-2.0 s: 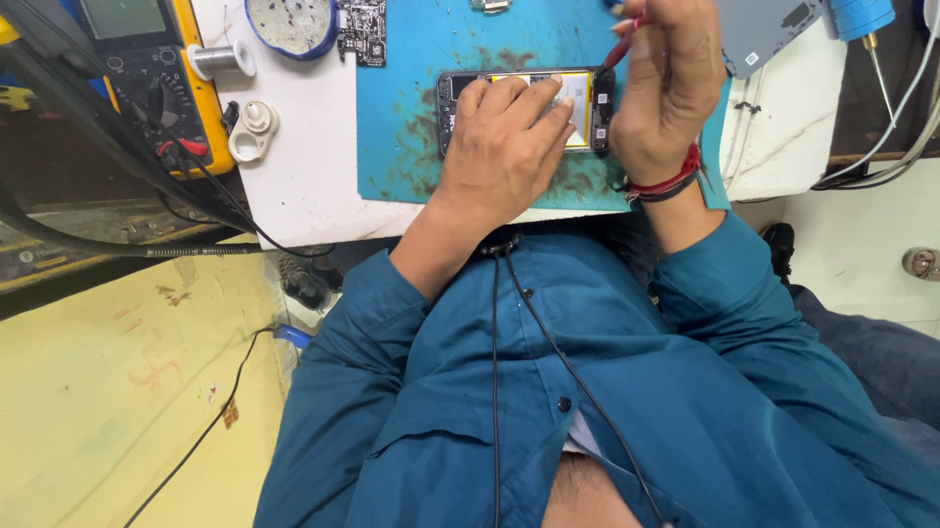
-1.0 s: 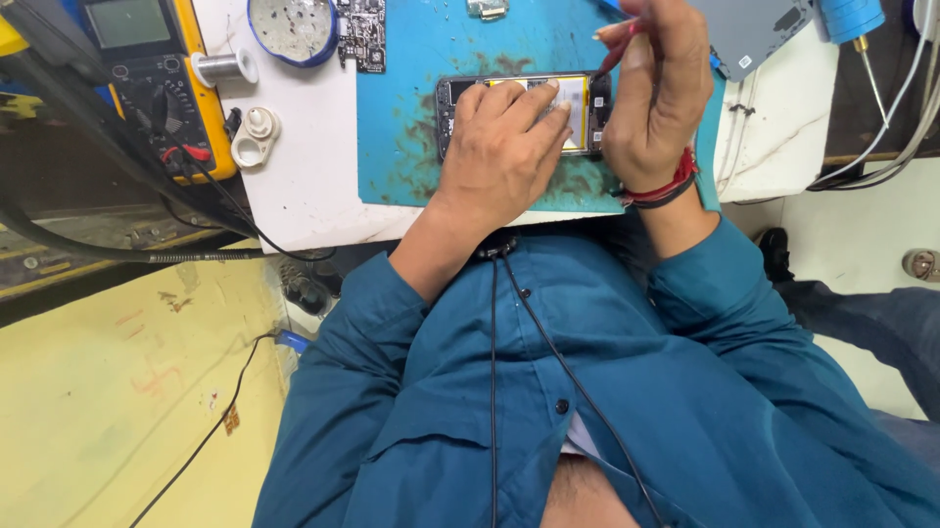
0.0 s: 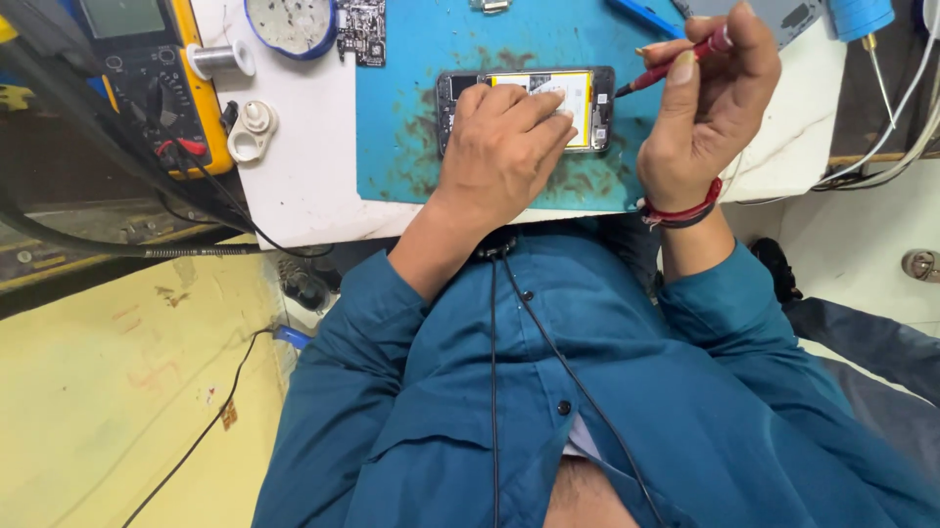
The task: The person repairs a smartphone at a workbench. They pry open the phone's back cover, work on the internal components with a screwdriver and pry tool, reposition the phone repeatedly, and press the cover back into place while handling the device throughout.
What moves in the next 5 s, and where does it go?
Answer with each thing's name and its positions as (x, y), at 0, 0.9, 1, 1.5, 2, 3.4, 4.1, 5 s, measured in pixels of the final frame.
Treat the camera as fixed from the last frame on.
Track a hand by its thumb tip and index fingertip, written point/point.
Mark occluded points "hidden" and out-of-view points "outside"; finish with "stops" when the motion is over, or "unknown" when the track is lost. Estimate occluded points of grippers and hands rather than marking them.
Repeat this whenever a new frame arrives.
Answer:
red precision screwdriver: (676, 65) (638, 66) (648, 57) (640, 59) (642, 68) (671, 72) (647, 83) (611, 86)
left hand: (568, 136)/(565, 120) (526, 101)/(527, 76) (469, 68)/(473, 33) (535, 105)/(536, 70) (584, 168)/(567, 102) (589, 156)/(574, 100) (575, 143)/(563, 134) (578, 164)/(565, 133)
right hand: (685, 62)/(740, 13) (644, 64)/(661, 27) (635, 69)/(657, 35) (639, 74)/(655, 32) (658, 64)/(666, 25) (682, 83)/(740, 33) (663, 81)/(694, 39) (612, 79)/(616, 52)

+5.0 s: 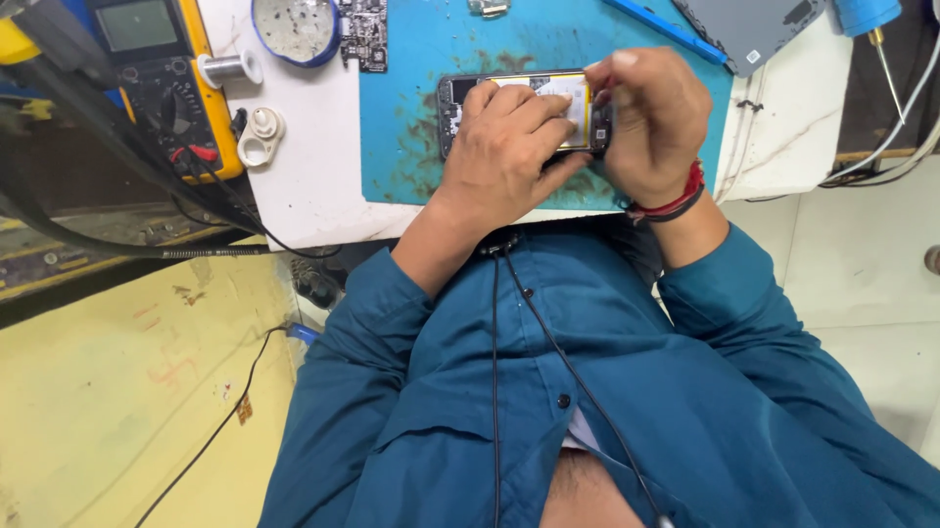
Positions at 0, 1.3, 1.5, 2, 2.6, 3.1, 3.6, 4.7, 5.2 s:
red precision screwdriver: (613, 85) (632, 70) (637, 72) hidden hidden (648, 107) (678, 92) (634, 105) (637, 83)
left hand: (582, 163)/(568, 132) (589, 160)/(574, 129) (588, 159)/(575, 129) (583, 159)/(574, 129) (627, 225)/(600, 219) (614, 173)/(584, 173) (507, 55)/(483, 59) (588, 161)/(582, 120) (589, 145)/(571, 101)
right hand: (613, 78)/(617, 52) (647, 73)/(659, 31) (652, 75)/(668, 29) (595, 71)/(590, 48) (636, 39)/(638, 24) (659, 97)/(712, 29) (688, 89)/(744, 45) (641, 103)/(652, 81) (659, 76)/(661, 44)

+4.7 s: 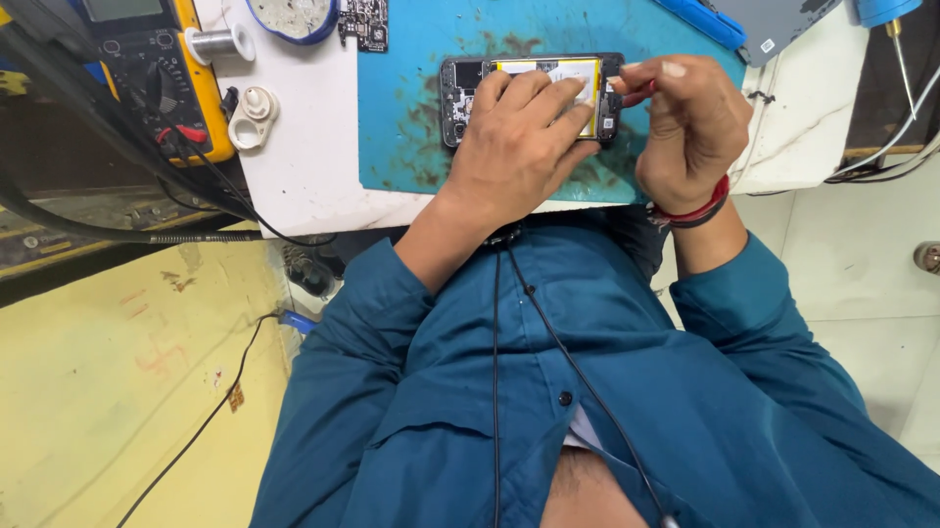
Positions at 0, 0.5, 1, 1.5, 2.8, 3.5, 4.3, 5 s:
red precision screwdriver: (642, 94) (646, 71) (650, 66) (658, 57) (689, 83) (663, 101) (642, 118) (643, 115)
left hand: (591, 151)/(586, 108) (593, 135)/(576, 88) (592, 136)/(574, 84) (592, 135)/(573, 85) (585, 124)/(576, 112) stops
right hand: (649, 92)/(662, 69) (669, 64)/(673, 30) (667, 59)/(679, 17) (678, 54)/(692, 9) (705, 83)/(753, 38) (678, 107)/(710, 77) (634, 121)/(664, 101) (622, 120)/(651, 113)

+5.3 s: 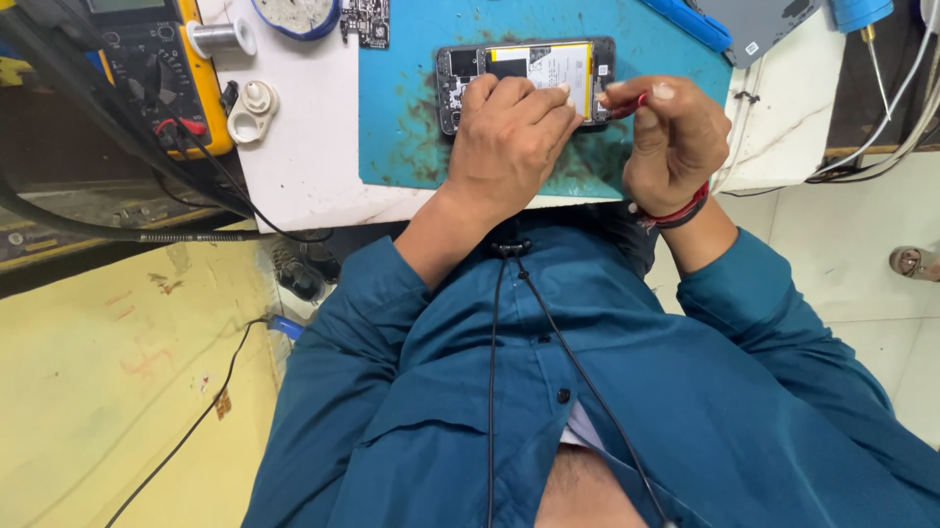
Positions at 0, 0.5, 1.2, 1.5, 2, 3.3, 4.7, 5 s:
red precision screwdriver: (627, 106) (629, 101) (633, 97) (637, 103) (635, 99) (674, 39) (651, 99) (636, 111)
left hand: (578, 121)/(569, 110) (575, 114)/(566, 104) (573, 132)/(571, 90) (576, 138)/(573, 100) (578, 138)/(575, 100) (580, 138)/(571, 126) stops
right hand: (631, 110)/(652, 92) (640, 95)/(656, 66) (651, 91)/(662, 60) (661, 99)/(669, 74) (660, 98)/(673, 64) (676, 30)/outside (667, 101)/(707, 65) (649, 108)/(674, 85)

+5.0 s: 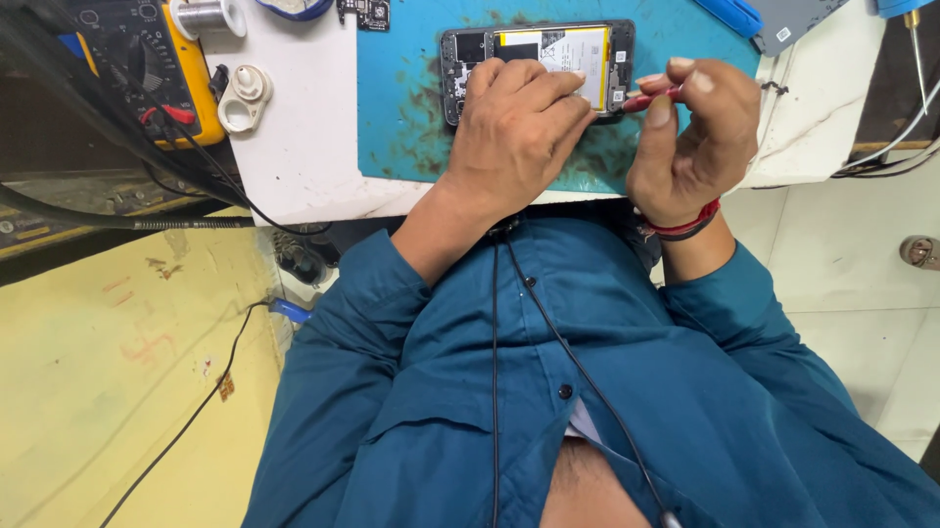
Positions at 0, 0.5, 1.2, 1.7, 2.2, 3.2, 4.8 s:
red precision screwdriver: (652, 100) (644, 100) (638, 93) (644, 94) (653, 80) (655, 71) (568, 149)
left hand: (590, 120)/(583, 106) (589, 120)/(583, 105) (589, 127)/(587, 109) (586, 128)/(588, 110) (588, 128)/(589, 110) (587, 129)/(588, 109) (517, 123)/(486, 44)
right hand: (666, 96)/(694, 73) (627, 100)/(664, 77) (658, 87)/(668, 56) (667, 88)/(678, 54) (666, 90)/(684, 49) (654, 90)/(678, 49) (573, 142)/(550, 97)

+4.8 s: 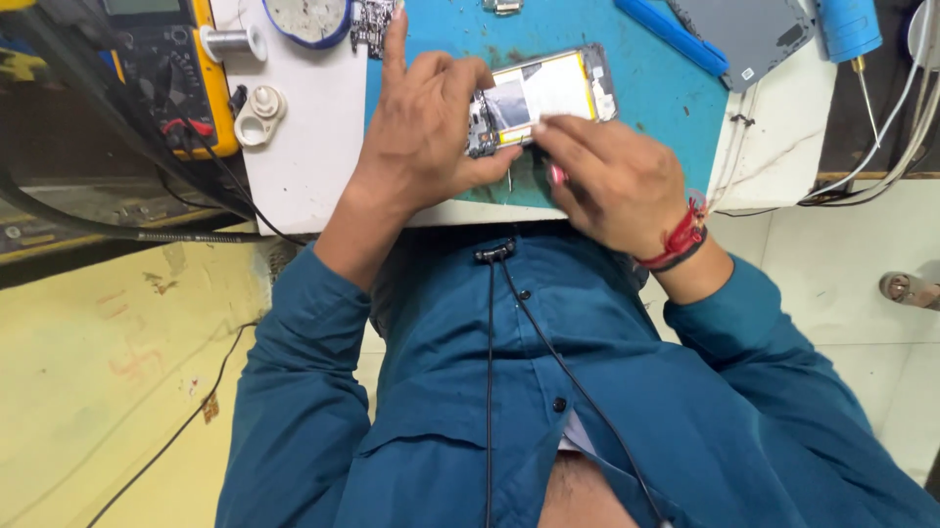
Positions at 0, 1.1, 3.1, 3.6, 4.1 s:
smartphone with exposed battery: (532, 100) (536, 67) (556, 66) (490, 62) (513, 37)
red precision screwdriver: (558, 173) (560, 20) hidden hidden hidden
left hand: (511, 150)/(484, 77) (535, 162)/(420, 38) (506, 91)/(551, 19) (503, 42)/(518, 29) (479, 49)/outside
right hand: (563, 167)/(542, 125) (576, 24)/(567, 16) unknown

